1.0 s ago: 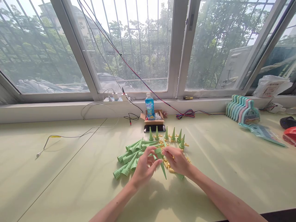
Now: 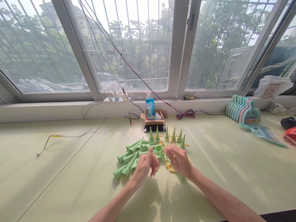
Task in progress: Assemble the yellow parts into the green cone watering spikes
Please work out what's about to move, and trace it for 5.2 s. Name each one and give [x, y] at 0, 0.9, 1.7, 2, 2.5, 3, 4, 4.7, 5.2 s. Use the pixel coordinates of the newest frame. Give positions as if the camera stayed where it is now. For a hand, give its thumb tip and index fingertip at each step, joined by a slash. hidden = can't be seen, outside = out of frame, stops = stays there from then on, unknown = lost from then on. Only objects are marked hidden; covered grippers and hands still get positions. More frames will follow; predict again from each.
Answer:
left hand: [153, 148]/[158, 167] [154, 149]/[163, 170] [158, 153]/[163, 162] [161, 155]/[162, 159] [163, 161]/[161, 157] [162, 159]/[162, 152] [159, 151]/[163, 152] [160, 153]/[159, 150] [160, 155]/[158, 151]
right hand: [168, 151]/[164, 155] [165, 154]/[162, 159] [165, 154]/[163, 159] [165, 153]/[163, 158] [165, 152]/[169, 160] [165, 151]/[166, 158] [165, 153]/[162, 157] stops

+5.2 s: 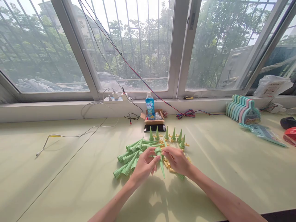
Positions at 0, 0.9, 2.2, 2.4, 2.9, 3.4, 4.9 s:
green cone watering spike: [160, 158] [161, 159] [159, 155] [158, 155] [158, 155] [160, 158] [160, 152]
left hand: [160, 155]/[158, 151] [162, 160]/[158, 154] [155, 148]/[158, 162] [154, 148]/[161, 166] [155, 150]/[164, 157] [158, 153]/[162, 152] [155, 152]/[154, 145]

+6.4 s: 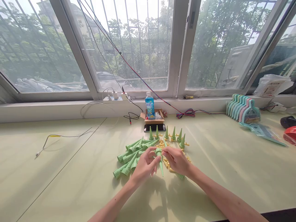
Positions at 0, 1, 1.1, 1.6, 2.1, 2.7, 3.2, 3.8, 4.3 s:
green cone watering spike: [160, 158] [161, 158] [161, 158] [159, 154] [157, 154] [159, 158] [161, 156] [160, 155] [159, 152]
left hand: [161, 155]/[159, 151] [163, 160]/[158, 153] [163, 159]/[158, 151] [153, 147]/[158, 157] [154, 148]/[159, 157] [158, 152]/[161, 154] [162, 157]/[160, 149] [161, 162]/[159, 148] [162, 159]/[157, 145]

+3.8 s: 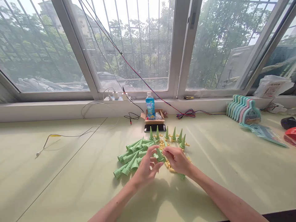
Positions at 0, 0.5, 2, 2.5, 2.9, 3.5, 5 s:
left hand: [162, 162]/[159, 149] [162, 160]/[158, 145] [161, 155]/[158, 153] [162, 159]/[158, 155] [158, 153]/[157, 149] [156, 147]/[160, 161] [161, 160]/[161, 151]

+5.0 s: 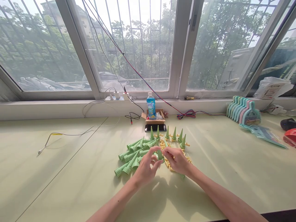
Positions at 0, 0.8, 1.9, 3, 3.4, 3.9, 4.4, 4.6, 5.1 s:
left hand: [161, 159]/[161, 150] [161, 155]/[155, 144] [158, 152]/[156, 147] [163, 157]/[162, 156] [163, 158]/[162, 162] [164, 158]/[162, 155] [164, 158]/[163, 156] [164, 159]/[163, 158] [164, 159]/[163, 162]
right hand: [165, 152]/[168, 160] [162, 157]/[161, 155] [162, 159]/[168, 166] [172, 143]/[168, 142] [176, 144]/[169, 142] stops

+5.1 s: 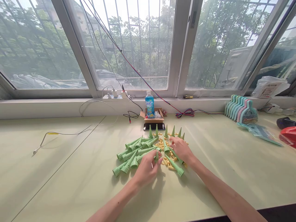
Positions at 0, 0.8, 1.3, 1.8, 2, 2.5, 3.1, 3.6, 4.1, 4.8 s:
small yellow screw part: hidden [165, 143] [163, 145] [161, 147] [161, 147] [158, 149] [159, 151] stops
left hand: [162, 158]/[162, 161] [161, 156]/[160, 160] [158, 150]/[156, 155] [159, 149]/[155, 154] [158, 149]/[155, 153] [159, 149]/[156, 154] [158, 150]/[157, 154] [159, 150]/[157, 155] [162, 154]/[159, 154] [158, 149]/[157, 154]
right hand: [172, 144]/[169, 142] [167, 144]/[163, 144] [165, 145]/[161, 147] [163, 148]/[161, 150] [163, 148]/[160, 151] [161, 152]/[156, 152] [161, 152]/[159, 154] stops

